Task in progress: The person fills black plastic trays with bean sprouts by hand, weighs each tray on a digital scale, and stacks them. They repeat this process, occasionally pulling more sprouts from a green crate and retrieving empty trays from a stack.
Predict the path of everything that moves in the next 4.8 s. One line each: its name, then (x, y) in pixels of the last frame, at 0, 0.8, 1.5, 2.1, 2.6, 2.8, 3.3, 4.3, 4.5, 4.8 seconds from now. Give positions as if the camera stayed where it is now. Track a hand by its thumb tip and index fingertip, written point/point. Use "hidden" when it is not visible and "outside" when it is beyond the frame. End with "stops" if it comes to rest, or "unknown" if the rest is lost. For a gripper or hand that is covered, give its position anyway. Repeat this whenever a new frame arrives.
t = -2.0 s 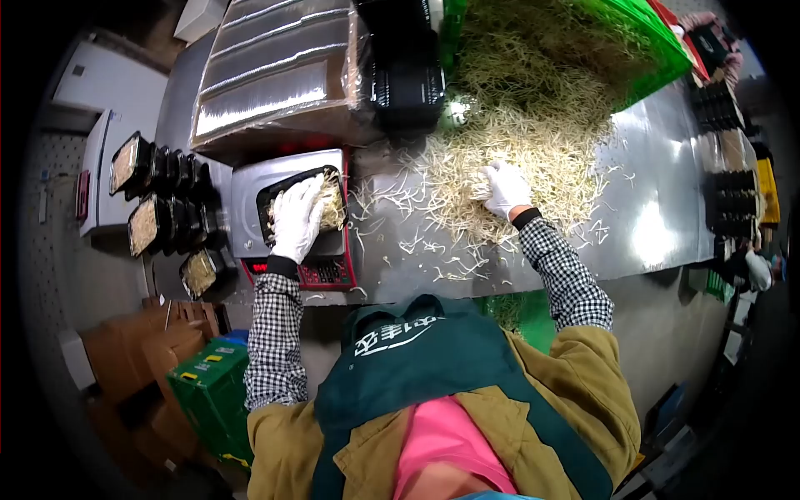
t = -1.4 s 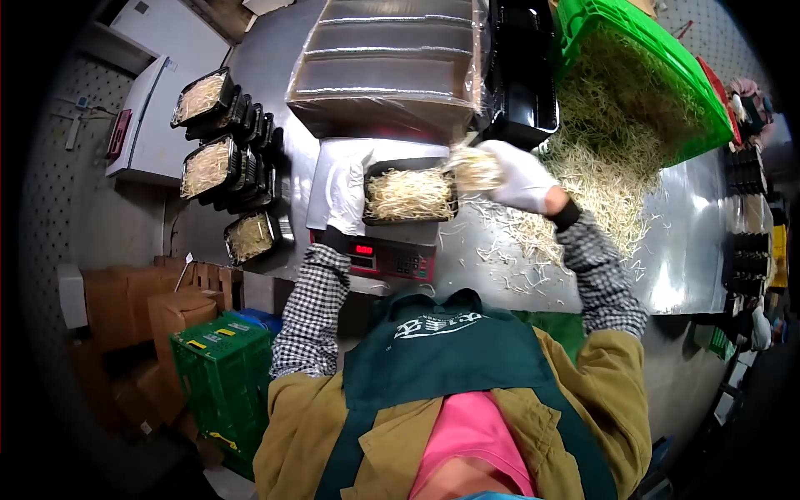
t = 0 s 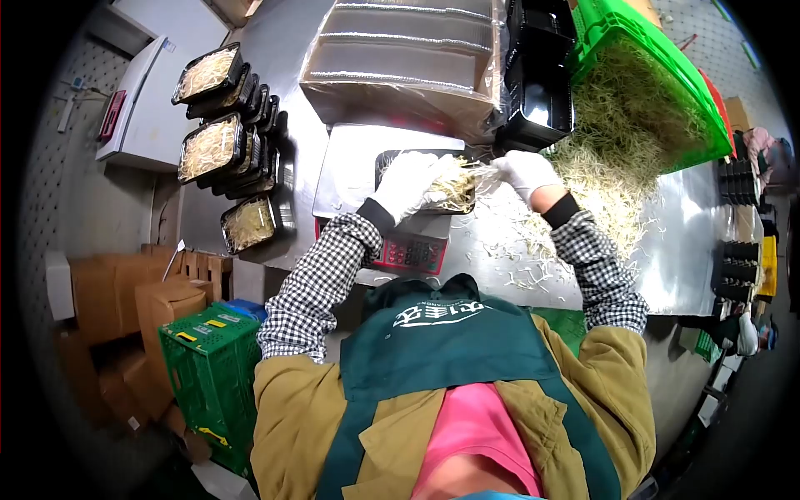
left hand: (442, 194)/(450, 160) (412, 206)/(409, 150) (408, 203)/(417, 151) (414, 209)/(423, 155) (423, 203)/(427, 158) (424, 211)/(431, 153) (422, 200)/(438, 155) (399, 158)/(400, 131) (413, 178)/(417, 151) (414, 181)/(420, 152)
right hand: (499, 172)/(500, 172) (424, 210)/(418, 162) (426, 198)/(416, 162) (463, 188)/(439, 151) (430, 181)/(432, 159) (505, 201)/(532, 176) (555, 234)/(558, 227) (446, 165)/(439, 146) (440, 183)/(430, 146) (496, 170)/(483, 158)

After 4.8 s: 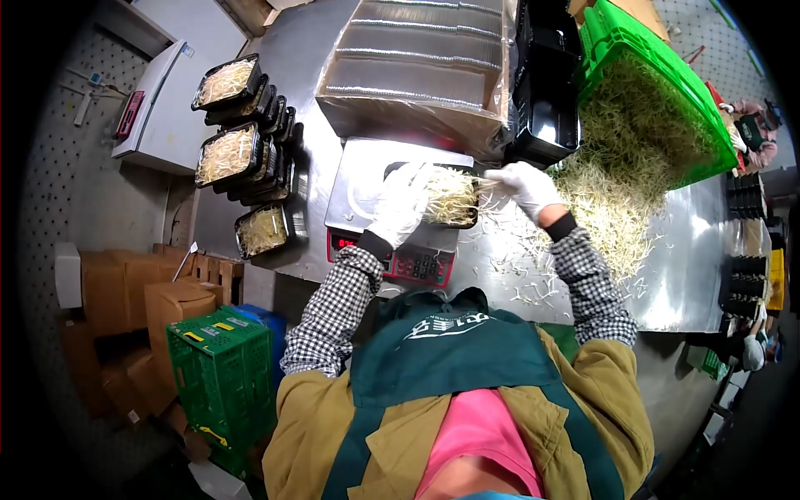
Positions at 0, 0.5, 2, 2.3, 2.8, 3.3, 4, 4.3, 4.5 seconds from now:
clear plastic lid: hidden hidden hidden hidden hidden hidden hidden (524, 61) (427, 147)
left hand: (423, 195)/(429, 167) (406, 172)/(403, 137) (404, 189)/(402, 163) (430, 190)/(428, 159) (412, 210)/(400, 152) (377, 208)/(376, 154) (333, 217)/(323, 195) (342, 200)/(327, 176) (396, 187)/(366, 144)
right hand: (502, 186)/(489, 174) (564, 143)/(557, 128) (497, 225)/(505, 203) (440, 168)/(440, 160) (470, 116)/(471, 101) (470, 97)/(477, 91) (484, 92)/(488, 89) (536, 39)/(538, 26) (494, 143)/(486, 117)

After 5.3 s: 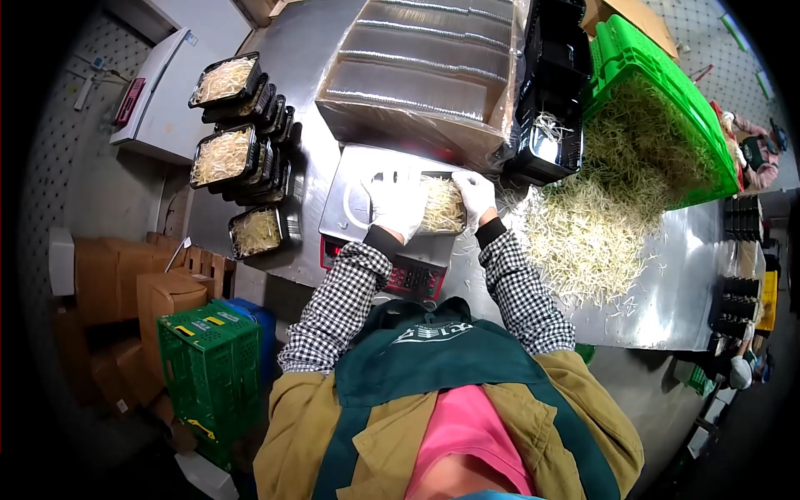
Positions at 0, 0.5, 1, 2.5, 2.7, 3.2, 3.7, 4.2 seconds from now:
black plastic tray: (422, 204) (423, 204) (384, 216) (249, 233) stops
clear plastic lid: (425, 201) (424, 203) (385, 214) (249, 232) stops
left hand: (423, 192)/(414, 167) (397, 176)/(378, 156) (350, 234)/(348, 232) (344, 216)/(326, 185) (520, 269)/(538, 237) (616, 218)/(641, 191) (622, 205)/(624, 181) (608, 234)/(618, 189)
right hand: (451, 176)/(453, 175) (455, 190)/(483, 170) (419, 194)/(428, 176) (506, 267)/(537, 245) (578, 288)/(612, 273) (634, 233)/(656, 209) (644, 210)/(650, 188) (640, 246)/(649, 210)

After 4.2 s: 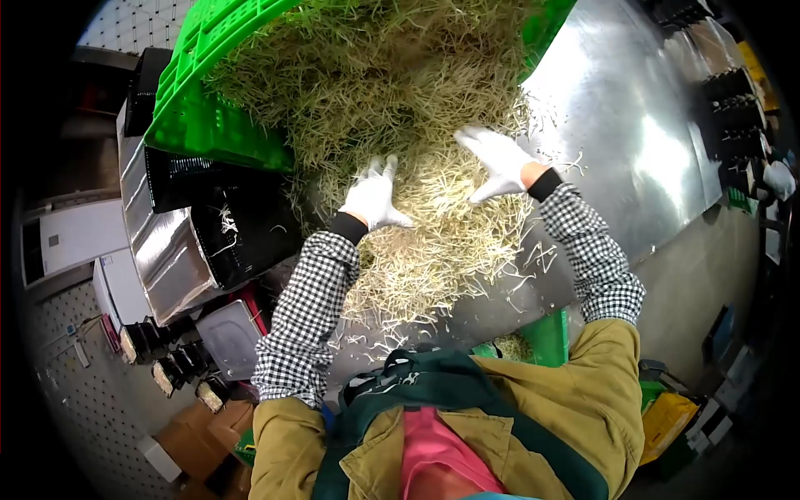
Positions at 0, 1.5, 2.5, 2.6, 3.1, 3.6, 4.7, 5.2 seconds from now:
black plastic tray: (240, 231) (240, 231) (240, 231) (240, 231) (240, 231) (240, 231) (193, 282) (293, 335)
large handful of bean sprouts: hidden (351, 219) (363, 265) (366, 275) (364, 271) (353, 276) (402, 277) (275, 346)
left hand: (407, 228)/(387, 154) (315, 207)/(303, 193) (344, 285)/(334, 252) (342, 294)/(338, 268) (344, 310)/(336, 289) (367, 306)/(364, 294) (148, 288)/(143, 274) (267, 355)/(256, 336)
right hand: (476, 198)/(457, 133) (370, 237)/(346, 196) (381, 267)/(339, 237) (391, 265)/(347, 252) (380, 289)/(370, 249) (367, 289)/(344, 264) (398, 305)/(385, 265) (285, 363)/(252, 335)

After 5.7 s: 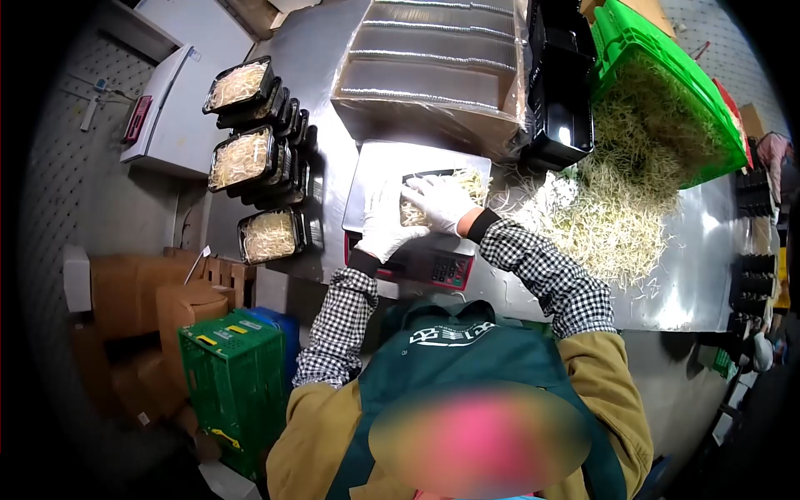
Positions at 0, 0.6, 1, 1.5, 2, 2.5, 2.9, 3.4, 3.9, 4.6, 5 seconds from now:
left hand: (423, 231)/(400, 179) (430, 212)/(408, 165) (437, 212)/(443, 182) (396, 195)/(405, 179) (442, 215)/(448, 182) (409, 197)/(407, 172) (439, 219)/(438, 178) (398, 224)/(404, 163) (435, 209)/(435, 181) (559, 265)/(562, 218) (555, 250)/(551, 247)
right hand: (421, 226)/(401, 189) (432, 218)/(412, 174) (476, 196)/(477, 186) (485, 184)/(472, 168) (473, 194)/(477, 188) (469, 180)/(466, 170) (444, 197)/(443, 181) (452, 216)/(438, 180) (445, 195)/(444, 185) (572, 254)/(609, 233) (571, 255)/(590, 234)

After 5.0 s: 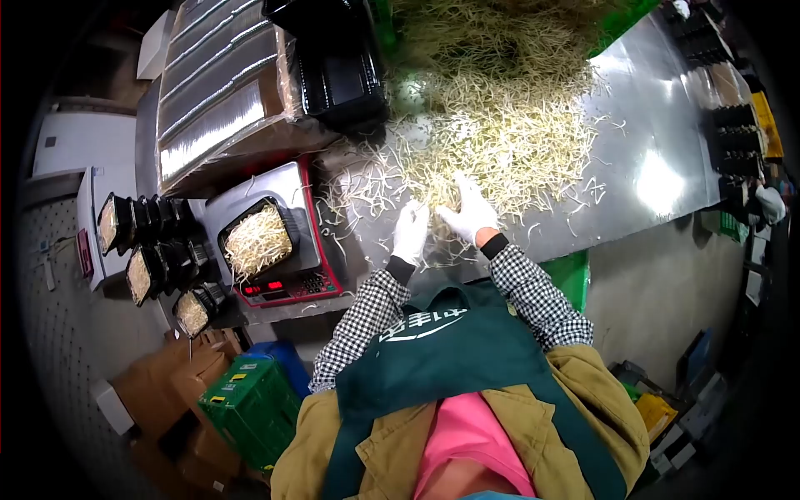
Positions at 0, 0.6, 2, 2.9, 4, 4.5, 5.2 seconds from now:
handful of bean sprouts: (438, 203) (405, 232) (230, 250) (224, 262) hidden hidden hidden
left hand: (422, 208)/(423, 204) (408, 251)/(388, 199) (206, 255)/(218, 230) (222, 270)/(211, 246) (219, 254)/(206, 228) (261, 256)/(235, 218) (253, 268)/(211, 235)
right hand: (441, 207)/(459, 172) (422, 249)/(406, 199) (251, 251)/(233, 233) (263, 255)/(225, 215) (251, 233)/(247, 228) (259, 260)/(230, 234) (254, 243)/(236, 203)

